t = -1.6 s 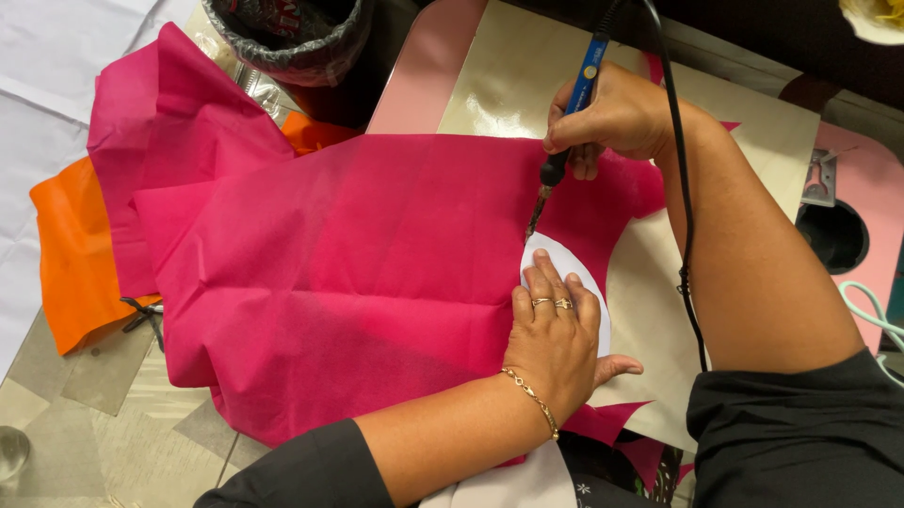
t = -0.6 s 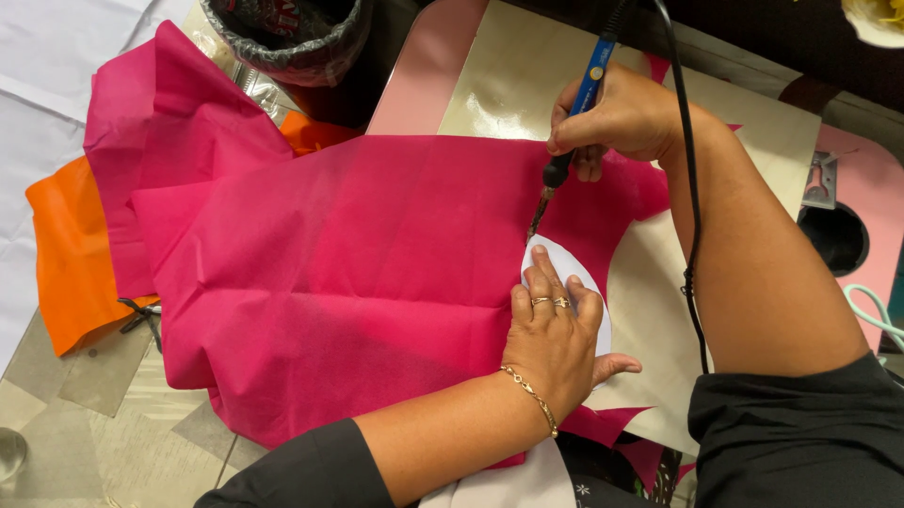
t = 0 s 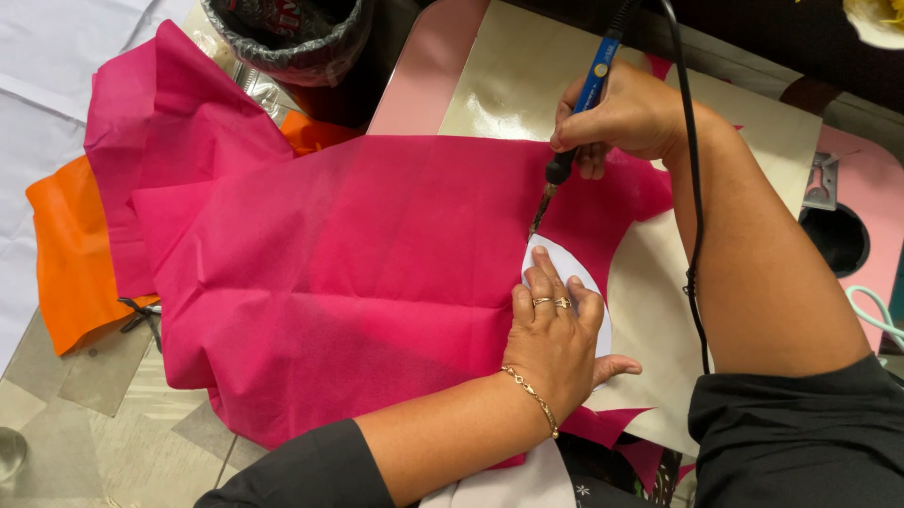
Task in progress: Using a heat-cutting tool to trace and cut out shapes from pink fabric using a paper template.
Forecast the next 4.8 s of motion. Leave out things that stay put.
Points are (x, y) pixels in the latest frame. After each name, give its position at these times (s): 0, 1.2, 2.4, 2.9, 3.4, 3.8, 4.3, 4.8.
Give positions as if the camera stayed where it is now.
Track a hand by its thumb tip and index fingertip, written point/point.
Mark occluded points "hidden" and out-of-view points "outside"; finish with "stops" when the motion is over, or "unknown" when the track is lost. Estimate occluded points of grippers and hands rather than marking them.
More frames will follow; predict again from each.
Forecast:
blue soldering iron: (585, 106) (590, 100) (594, 98) (598, 96) (692, 142) (656, 309) (626, 314) (633, 316)
white paper petal template: (573, 295) (576, 297) (577, 300) (577, 301) (575, 308) (575, 317) (568, 317) (570, 325)
left hand: (642, 370)/(570, 284) (640, 368)/(568, 265) (639, 359)/(560, 255) (638, 360)/(561, 256) (626, 341)/(558, 254) (561, 312)/(559, 275) (500, 262)/(503, 208) (540, 263)/(540, 215)
right hand: (559, 144)/(564, 148) (565, 137)/(569, 144) (569, 136)/(575, 140) (571, 133)/(578, 140) (639, 115)/(643, 120) (608, 296)/(629, 283) (568, 322)/(610, 289) (569, 331)/(613, 294)

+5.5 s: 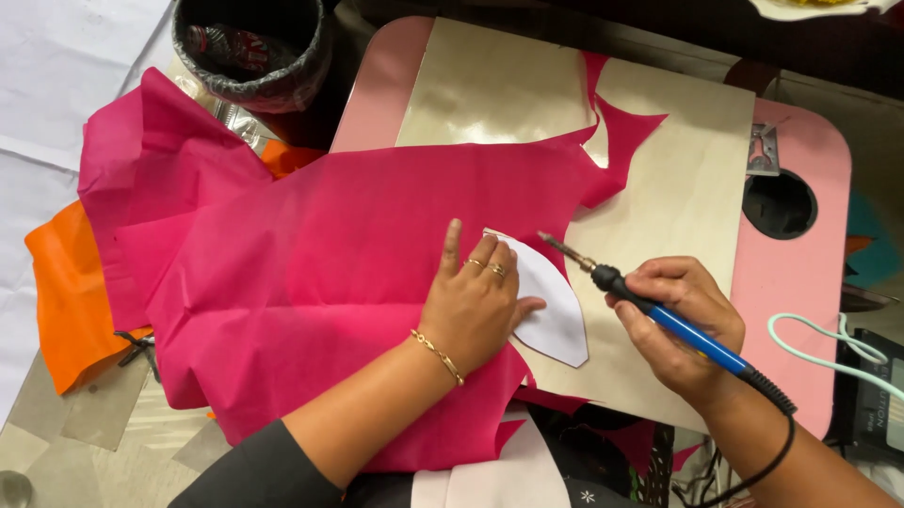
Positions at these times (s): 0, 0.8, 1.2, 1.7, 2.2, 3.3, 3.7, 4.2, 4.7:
blue soldering iron: (657, 313) (637, 274) (634, 272) (636, 275) (638, 276) (662, 280) (666, 284) (681, 298) (612, 241)
left hand: (543, 302)/(509, 251) (566, 340)/(536, 254) (564, 338)/(535, 254) (562, 336)/(535, 254) (560, 335)/(535, 255) (550, 340)/(535, 256) (548, 340)/(535, 255) (559, 335)/(536, 259) (567, 353)/(542, 264)
right hand: (621, 306)/(628, 288) (605, 277)/(604, 257) (601, 277)/(601, 258) (604, 279)/(605, 259) (607, 281)/(607, 262) (627, 284)/(629, 262) (630, 286)/(634, 266) (645, 299)/(651, 280) (561, 236)/(586, 211)

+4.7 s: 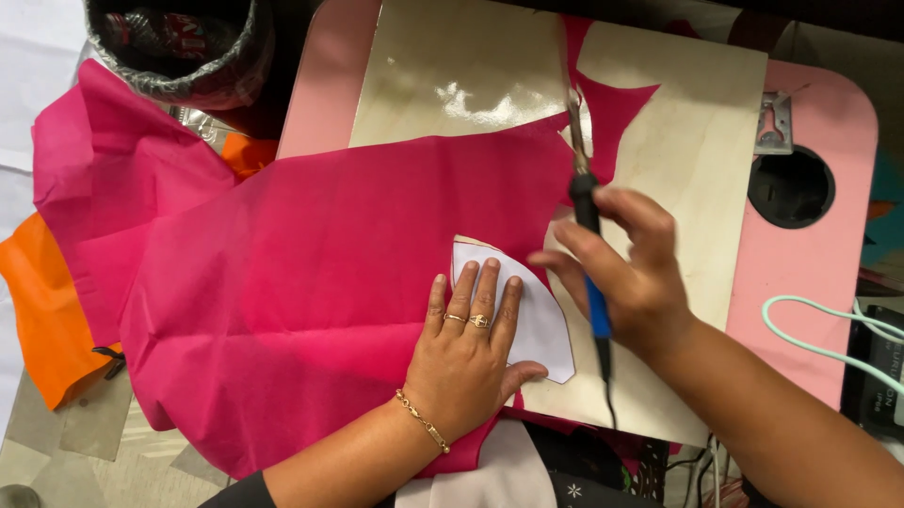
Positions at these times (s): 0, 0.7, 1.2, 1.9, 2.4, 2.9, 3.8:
blue soldering iron: (592, 261) (554, 222) (554, 225) (667, 348) (624, 338) (626, 334) (638, 339)
right hand: (536, 253)/(561, 228) (503, 225)/(535, 188) (503, 229)/(534, 191) (622, 330)/(637, 315) (588, 330)/(595, 316) (588, 327)/(596, 310) (603, 332)/(610, 315)

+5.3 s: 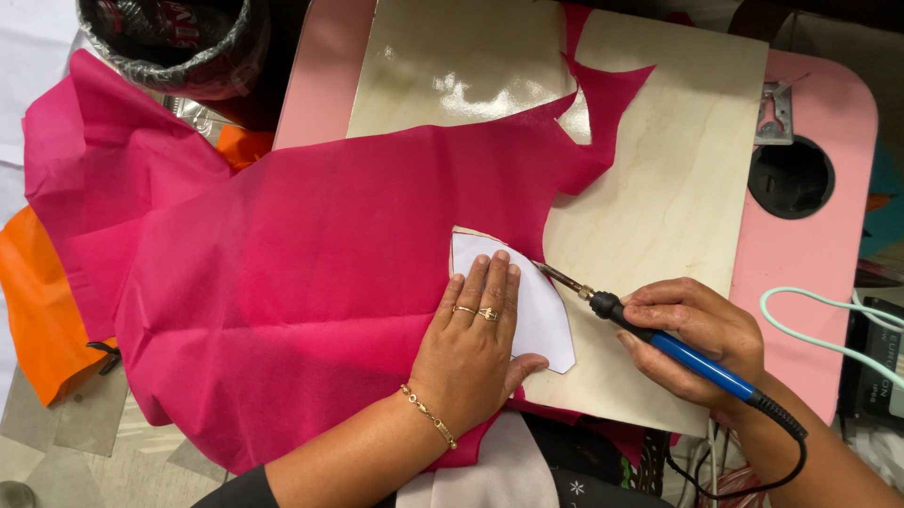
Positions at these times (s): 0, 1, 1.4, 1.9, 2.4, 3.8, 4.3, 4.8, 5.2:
blue soldering iron: (660, 341) (671, 355) (678, 363) (683, 369) (687, 376) (560, 212) (579, 218) (687, 344) (777, 322)
large pink fabric sheet: (292, 278) (292, 278) (292, 278) (292, 278) (292, 278) (288, 280) (281, 283) (260, 277) (252, 267)
left hand: (546, 365)/(516, 269) (545, 364)/(517, 270) (546, 362)/(515, 270) (546, 363)/(518, 270) (547, 363)/(517, 270) (544, 364)/(511, 274) (550, 353)/(508, 270) (502, 336)/(499, 248) (511, 279)/(512, 252)
right hand: (619, 332)/(629, 316) (632, 350)/(642, 329) (637, 354)/(647, 333) (643, 360)/(653, 340) (647, 368)/(656, 347) (506, 224)/(542, 174) (523, 218)/(560, 168) (650, 311)/(664, 300) (788, 298)/(755, 286)

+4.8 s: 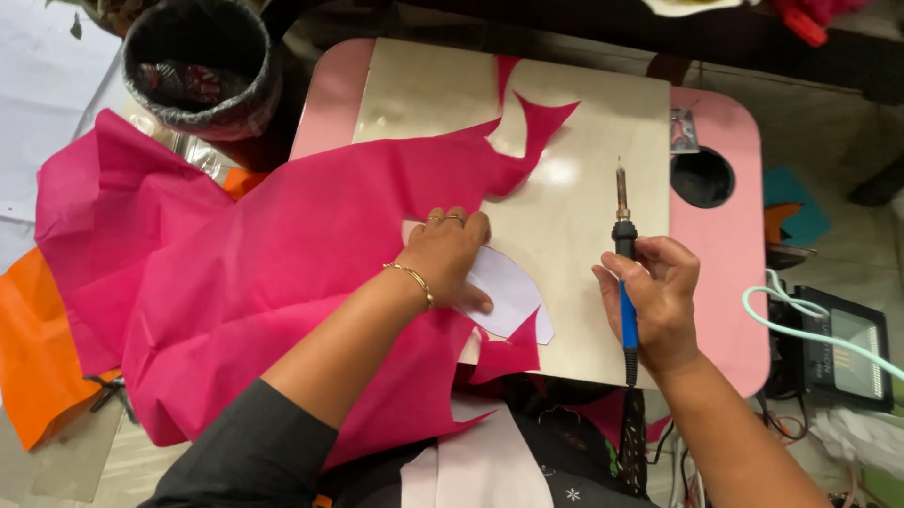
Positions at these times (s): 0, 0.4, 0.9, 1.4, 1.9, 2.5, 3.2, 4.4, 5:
blue soldering iron: (626, 278) (690, 272) (705, 180) (696, 182) (689, 183) stops
white paper petal template: (494, 288) (512, 281) (512, 283) (513, 282) (517, 268) (574, 202) (632, 53) (582, 147) (512, 214)
large pink fabric sheet: (268, 285) (262, 276) (262, 276) (262, 276) (262, 276) (262, 276) (243, 267) (283, 294) (262, 301)
pink fabric petal: hidden hidden hidden hidden hidden (516, 243) (633, 55) hidden hidden
left hand: (486, 315)/(479, 242) (490, 264)/(489, 244) (489, 267)/(488, 248) (489, 261)/(487, 248) (494, 246)/(486, 245) (475, 231)/(475, 211) (435, 229)/(433, 187) (487, 288)/(481, 233) (417, 265)/(419, 222)
right hand: (601, 270)/(608, 255) (711, 262)/(685, 256) (724, 152)/(700, 160) (736, 177)/(697, 163) (533, 274)/(535, 227) (603, 190)/(603, 185) (678, 45)/(667, 65) (614, 145)/(606, 155) (533, 206)/(544, 212)

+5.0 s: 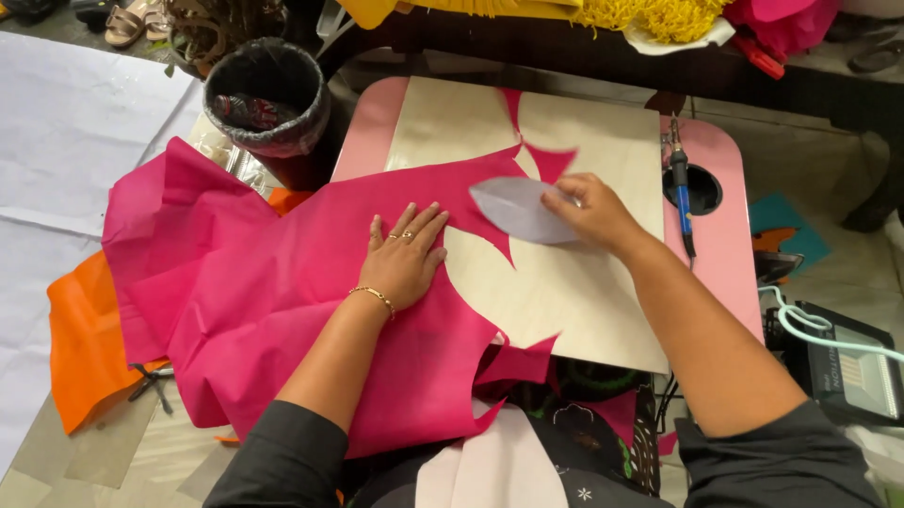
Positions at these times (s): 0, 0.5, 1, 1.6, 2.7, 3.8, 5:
white paper petal template: (527, 209) (667, 242) (480, 191) (474, 206) stops
left hand: (444, 252)/(447, 216) (445, 277)/(454, 235) (442, 252)/(418, 201) (442, 247)/(447, 210) (510, 247)/(497, 207) (450, 211)/(462, 197) (507, 241)/(500, 205)
right hand: (545, 200)/(555, 208) (693, 233)/(702, 261) (497, 182)/(505, 178) (521, 186)/(518, 177) (539, 228)/(543, 209) (544, 222)/(526, 217) (557, 209)/(545, 209)

